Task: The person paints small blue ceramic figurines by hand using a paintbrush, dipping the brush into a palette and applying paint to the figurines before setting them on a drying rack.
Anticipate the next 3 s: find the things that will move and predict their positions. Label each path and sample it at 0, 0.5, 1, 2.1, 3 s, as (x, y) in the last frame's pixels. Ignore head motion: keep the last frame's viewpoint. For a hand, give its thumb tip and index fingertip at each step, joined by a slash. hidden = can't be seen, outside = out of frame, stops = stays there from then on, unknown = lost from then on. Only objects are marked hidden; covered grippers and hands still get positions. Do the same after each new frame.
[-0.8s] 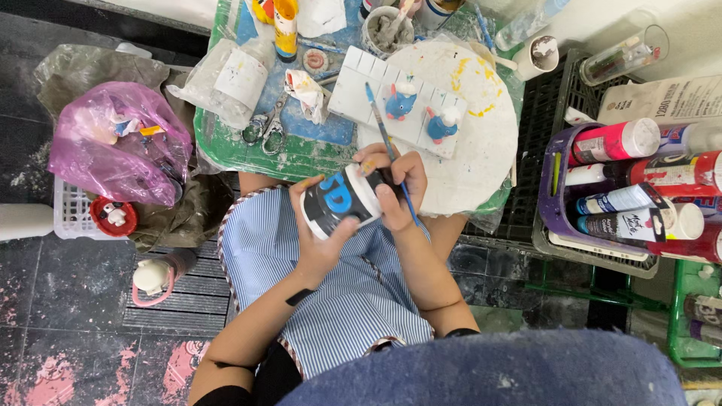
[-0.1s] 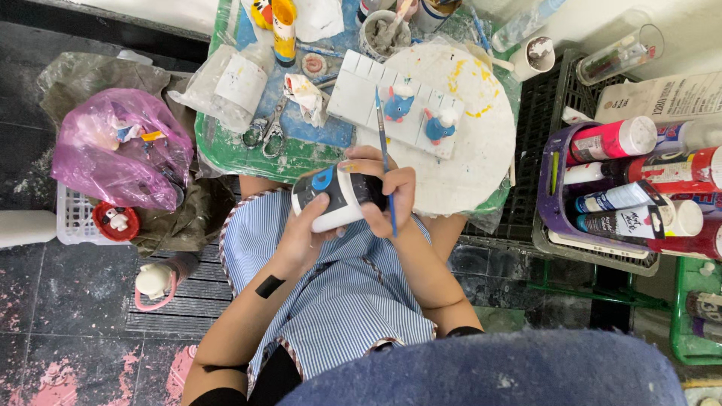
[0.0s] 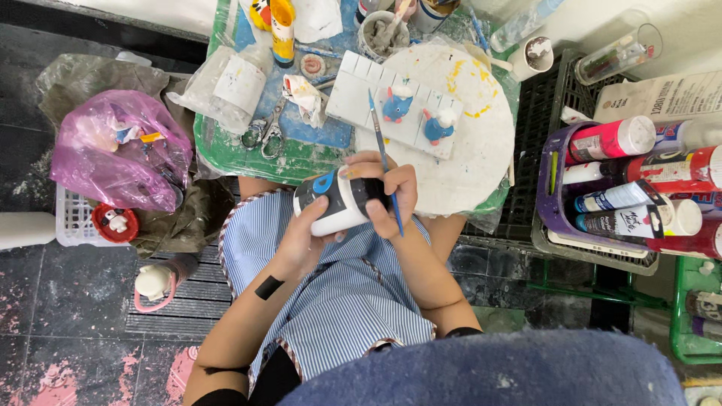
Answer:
black and white paint jar: (337, 201) (356, 215) (361, 199) (361, 221) (432, 221)
blue paintbrush: (385, 162) (392, 178) (411, 153) (413, 183) (476, 198)
left hand: (321, 196)/(341, 201) (325, 189)/(350, 213) (367, 224)/(329, 190) (348, 253)/(359, 183) (426, 243)/(428, 180)
right hand: (367, 200)/(387, 184) (371, 223)/(400, 208) (400, 178)/(411, 173) (384, 227)/(414, 216) (431, 216)/(465, 219)

